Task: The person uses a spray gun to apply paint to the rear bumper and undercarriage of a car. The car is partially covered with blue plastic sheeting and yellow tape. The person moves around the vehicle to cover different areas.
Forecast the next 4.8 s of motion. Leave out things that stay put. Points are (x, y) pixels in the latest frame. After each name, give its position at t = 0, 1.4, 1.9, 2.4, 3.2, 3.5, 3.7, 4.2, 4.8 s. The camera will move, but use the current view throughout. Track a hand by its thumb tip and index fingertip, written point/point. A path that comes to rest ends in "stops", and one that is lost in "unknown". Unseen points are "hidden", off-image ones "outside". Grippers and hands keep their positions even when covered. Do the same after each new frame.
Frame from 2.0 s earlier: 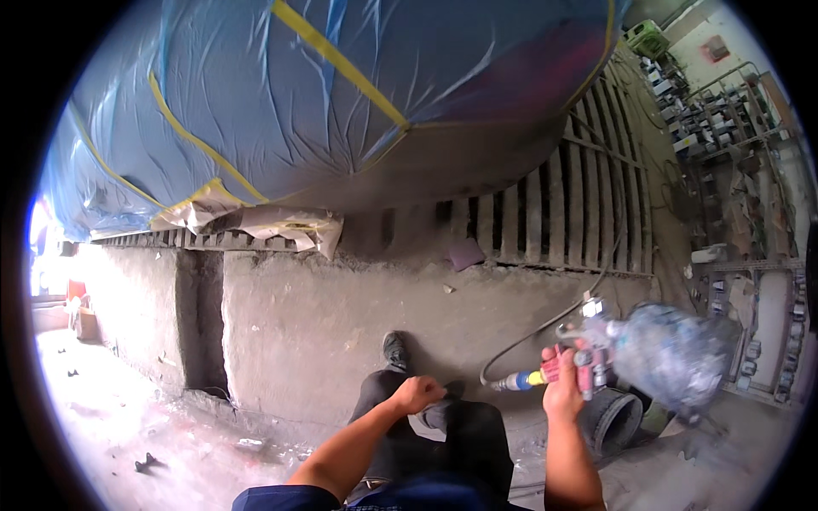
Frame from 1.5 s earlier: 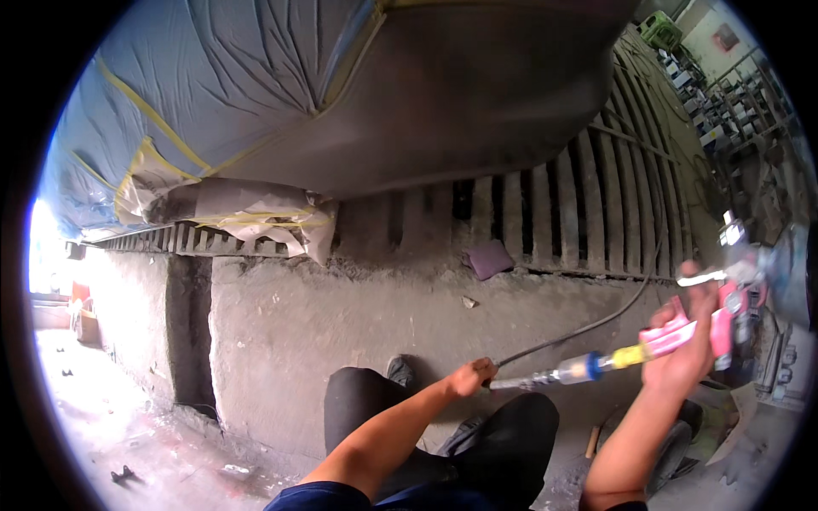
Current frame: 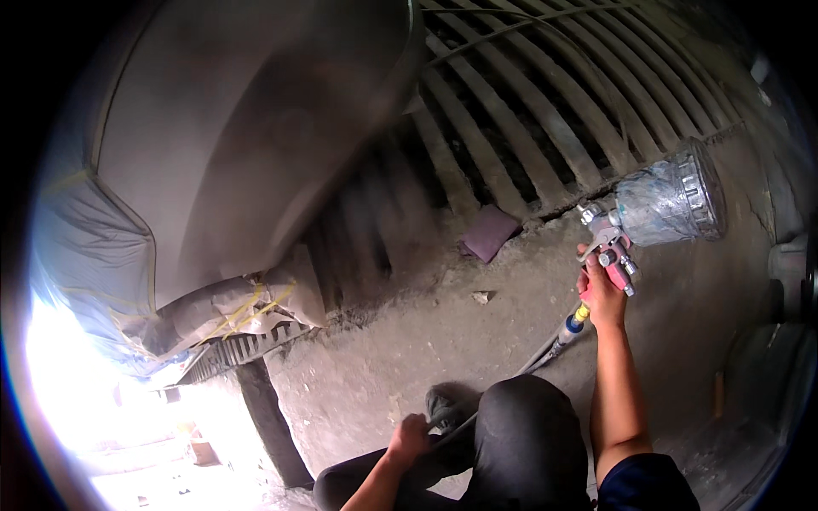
paint spray gun with pink handle and cup: (635, 217) (575, 179) (486, 204) (453, 221) (456, 290) (500, 183) (407, 236) (364, 328) (416, 311)
grey air hose: (460, 427) (403, 397) (371, 415) (379, 421) (424, 426) (457, 383) (445, 395) (416, 398) (422, 406)
left hand: (422, 427)/(421, 429) (355, 428)/(356, 422) (321, 447)/(319, 441) (331, 445)/(331, 441) (376, 423)/(378, 418) (425, 401)/(426, 396) (418, 396)/(421, 393) (397, 398)/(400, 396) (393, 410)/(394, 406)
right hand: (586, 255)/(579, 250) (534, 226)/(529, 221) (458, 260)/(459, 270) (444, 274)/(445, 284) (449, 347)/(452, 342) (501, 267)/(508, 240) (454, 283)/(444, 257) (408, 328)/(372, 315) (441, 332)/(421, 314)

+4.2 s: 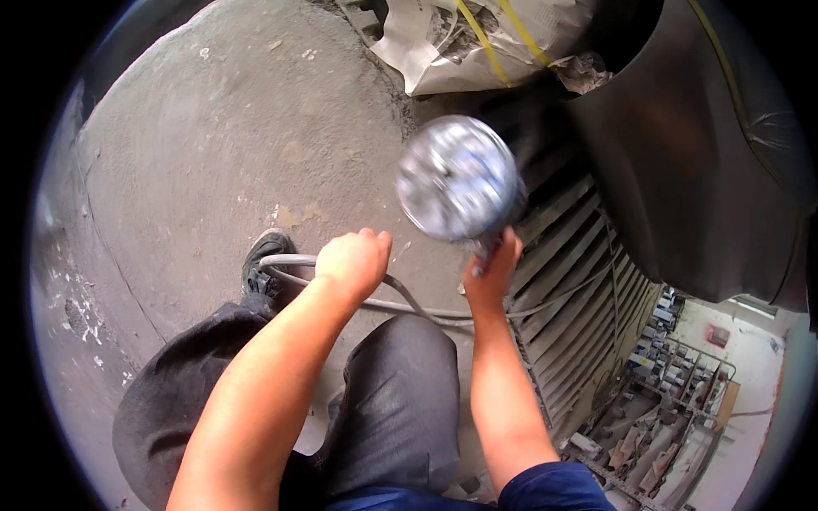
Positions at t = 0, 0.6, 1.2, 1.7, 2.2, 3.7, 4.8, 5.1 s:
paint spray gun with pink handle and cup: (465, 192) (509, 273) (596, 402) (578, 353) (581, 371) (606, 410) (528, 348) (600, 416)
grey air hose: (396, 286) (377, 290) (393, 292) (356, 280) (373, 297) (395, 286) (355, 254) (389, 266)
left hand: (377, 254)/(374, 251) (350, 249)/(350, 244) (364, 242)/(370, 247) (313, 227)/(320, 222) (327, 250)/(338, 245) (367, 237)/(365, 236) (321, 215)/(339, 215) (333, 215)/(345, 217)
right hand: (480, 257)/(511, 229) (489, 299)/(512, 283) (567, 384)/(564, 377) (540, 360)/(535, 349) (541, 353)/(545, 347) (580, 388)/(569, 384) (558, 351)/(556, 334) (584, 391)/(591, 372)

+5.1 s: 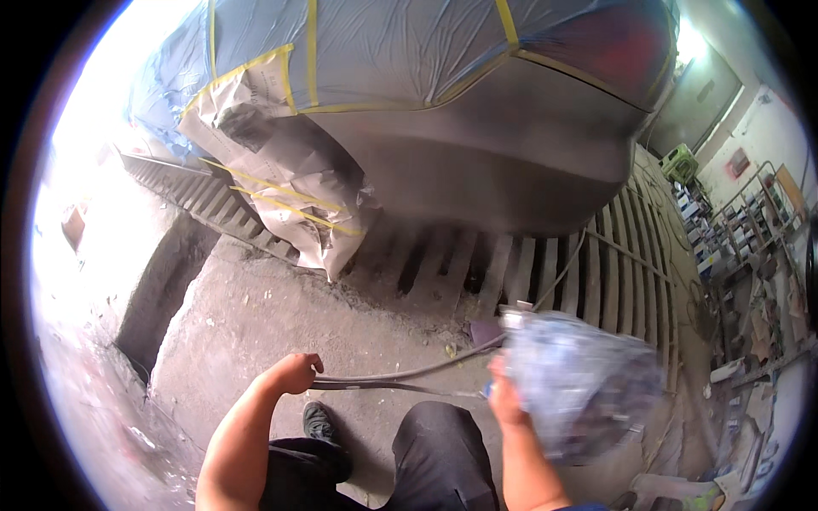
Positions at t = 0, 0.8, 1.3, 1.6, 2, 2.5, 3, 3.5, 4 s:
paint spray gun with pink handle and cup: (562, 377) (360, 301) (629, 386) (563, 369) (574, 367) (669, 287) (408, 469) (243, 292) (157, 176)
grey air hose: (360, 383) (307, 392) (353, 390) (352, 390) (358, 383) (366, 423) (287, 397) (166, 269) (103, 258)
left hand: (311, 374)/(321, 371) (295, 381)/(306, 372) (304, 378)/(317, 373) (304, 372)/(315, 369) (302, 370)/(314, 367) (300, 411)/(310, 407) (250, 395)/(258, 394) (138, 315)/(147, 319) (119, 285)/(126, 288)
right hand: (513, 372)/(519, 354) (383, 325)/(386, 295) (570, 392)/(578, 381) (504, 383)/(507, 368) (494, 366)/(506, 346) (559, 304)/(553, 271) (511, 469)/(520, 449) (207, 284)/(241, 288) (135, 203)/(143, 220)

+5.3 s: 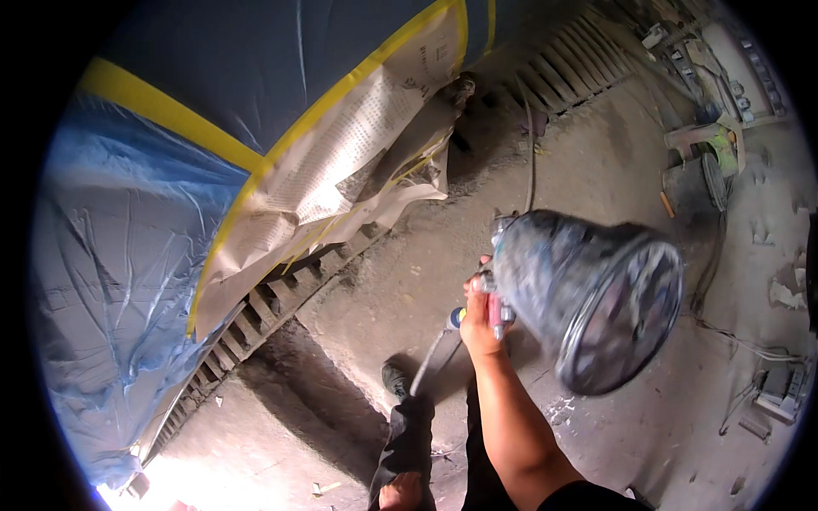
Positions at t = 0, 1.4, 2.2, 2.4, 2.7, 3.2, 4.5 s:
paint spray gun with pink handle and cup: (556, 287) (542, 306) (583, 320) (610, 337) (666, 307) (732, 197) (692, 91)
grey air hose: (427, 360) (389, 359) (572, 227) (604, 223) (606, 302) (699, 167) (705, 156)
left hand: (419, 480)/(418, 475) (417, 475)/(415, 471) (412, 467)/(409, 460) (410, 459)/(408, 452) (384, 447)/(379, 436) (457, 484)/(443, 481) (642, 379)/(621, 383)
right hand: (475, 283)/(481, 271) (442, 302)/(451, 287) (513, 349)/(518, 327) (543, 371)/(549, 365) (618, 351)/(623, 334) (721, 246)/(713, 233) (702, 123)/(696, 124)

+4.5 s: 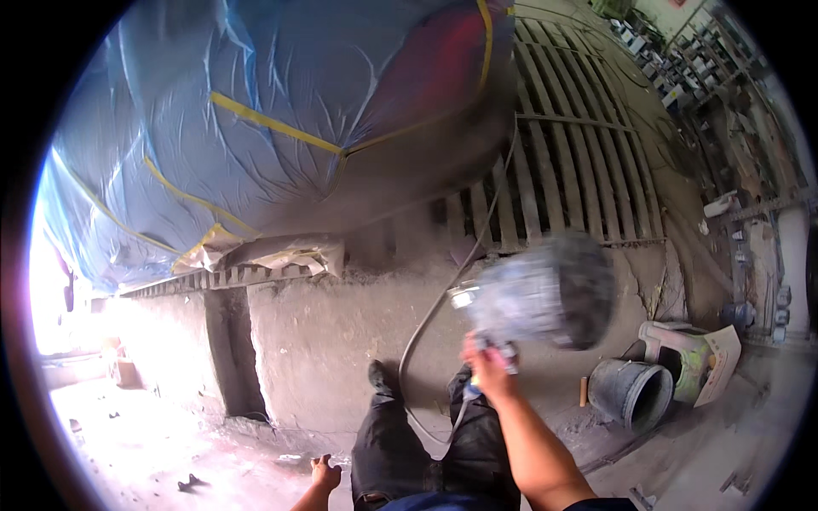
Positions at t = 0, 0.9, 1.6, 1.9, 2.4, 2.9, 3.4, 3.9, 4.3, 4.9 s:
paint spray gun with pink handle and cup: (514, 304) (623, 305) (663, 204) (742, 250) (551, 275) (681, 228) (703, 107) (640, 236) (674, 139) (636, 205)
grey air hose: (403, 370) (455, 435) (450, 431) (436, 430) (437, 420) (498, 365) (548, 321) (593, 353) (594, 324) (583, 328)
left hand: (337, 469)/(328, 458) (447, 445)/(443, 419) (423, 439)/(419, 431) (389, 430)/(385, 427) (404, 438)/(397, 443) (465, 391)/(461, 392) (534, 358)/(527, 362) (598, 388)/(592, 394) (599, 367)/(595, 372) (589, 370)/(585, 372)
right hand: (471, 345)/(469, 342) (543, 338)/(538, 332) (594, 286)/(588, 267) (688, 285)/(685, 271) (539, 332)/(537, 319) (643, 259)/(632, 248) (679, 140)/(671, 139) (621, 224)/(613, 221) (644, 168)/(639, 165) (602, 236)/(596, 227)

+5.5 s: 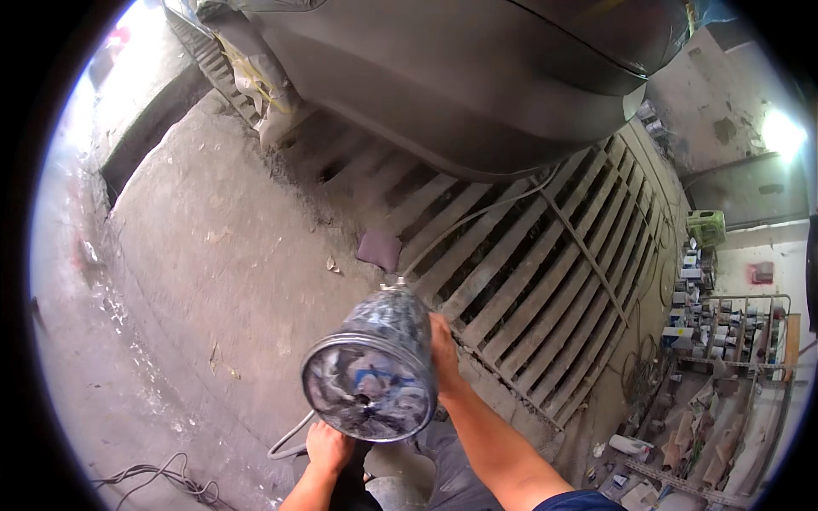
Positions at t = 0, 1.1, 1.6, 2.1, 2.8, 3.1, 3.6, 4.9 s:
paint spray gun with pink handle and cup: (377, 358) (546, 324) (478, 261) (548, 282) (508, 246) (463, 256) (555, 286) (633, 287)
grey air hose: (289, 438) (366, 345) (309, 343) (337, 327) (303, 337) (297, 357) (321, 332) (407, 316)
left hand: (350, 431)/(347, 425) (338, 347)/(331, 343) (275, 341)/(268, 339) (307, 333)/(302, 331) (267, 351)/(256, 353) (265, 359)/(254, 358) (283, 341)/(271, 342) (387, 329)/(377, 330)
right hand: (415, 355)/(427, 319) (505, 320)/(508, 312) (448, 293)/(436, 288) (506, 283)/(503, 278) (472, 261)/(467, 260) (435, 296)/(432, 283) (514, 298)/(511, 291) (596, 290)/(590, 289)

